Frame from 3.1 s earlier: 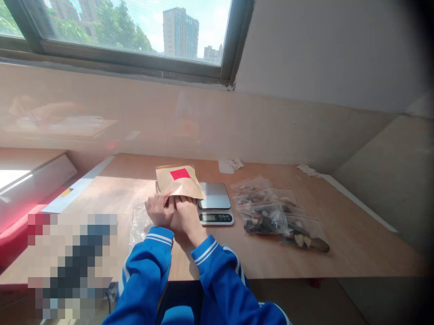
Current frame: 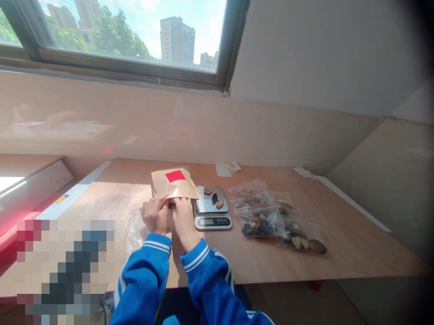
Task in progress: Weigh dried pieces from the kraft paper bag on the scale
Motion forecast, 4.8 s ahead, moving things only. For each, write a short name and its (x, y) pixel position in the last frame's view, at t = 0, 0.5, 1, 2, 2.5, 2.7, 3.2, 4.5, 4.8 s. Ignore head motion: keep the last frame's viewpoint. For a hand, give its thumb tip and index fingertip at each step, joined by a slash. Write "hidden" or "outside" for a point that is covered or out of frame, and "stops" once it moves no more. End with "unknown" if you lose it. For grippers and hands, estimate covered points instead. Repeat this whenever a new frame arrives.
small bunch of tan and dark dried slices: hidden (174, 204) (190, 213) (207, 205) stops
tan dried slice: hidden hidden hidden hidden hidden hidden (180, 201) (190, 211) (206, 198)
right hand: (175, 205)/(167, 203) (177, 209)/(169, 209) (198, 213)/(191, 215) (208, 208)/(201, 202) (187, 213)/(181, 203) (187, 209)/(180, 203) (186, 206)/(179, 206) (195, 215)/(191, 212) (211, 211)/(207, 208)

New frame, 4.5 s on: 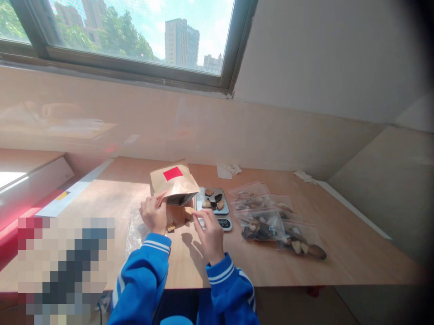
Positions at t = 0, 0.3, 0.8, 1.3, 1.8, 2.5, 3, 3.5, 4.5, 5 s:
tan dried slice: (191, 211) (206, 199) stops
dark brown dried slice: (188, 224) (188, 224) (185, 224) (198, 272) hidden hidden hidden hidden (217, 198) hidden
right hand: (195, 216)/(191, 213) (211, 212)/(207, 209) (186, 228)/(182, 223) (209, 231)/(202, 230) (189, 322)/(180, 304) (210, 309)/(198, 307) (210, 310)/(203, 300) (201, 301)/(197, 306) (218, 203)/(219, 197) (171, 240)/(166, 226)

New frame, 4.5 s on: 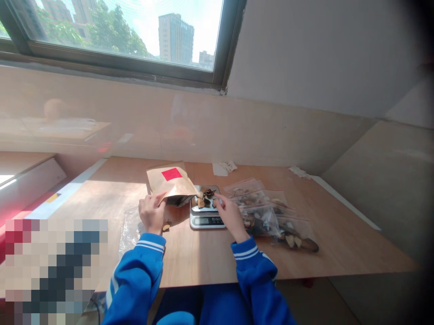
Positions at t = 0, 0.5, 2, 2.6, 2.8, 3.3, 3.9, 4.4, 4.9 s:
small dark dried piece: hidden hidden hidden hidden hidden hidden hidden (232, 203) (220, 197)
left hand: (163, 198)/(164, 193) (161, 196)/(161, 192) (162, 197)/(163, 192) (162, 197)/(162, 193) (161, 198)/(161, 194) (161, 201)/(162, 198) (154, 197)/(153, 194) (158, 196)/(157, 193) (159, 196)/(157, 192)
right hand: (212, 201)/(213, 196) (165, 239)/(160, 226) (179, 215)/(172, 202) (172, 201)/(166, 199) unknown

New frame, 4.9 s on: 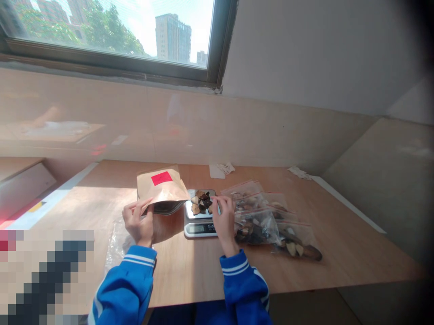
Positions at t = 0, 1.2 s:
right hand: (215, 201)/(210, 200) (220, 197)/(222, 194)

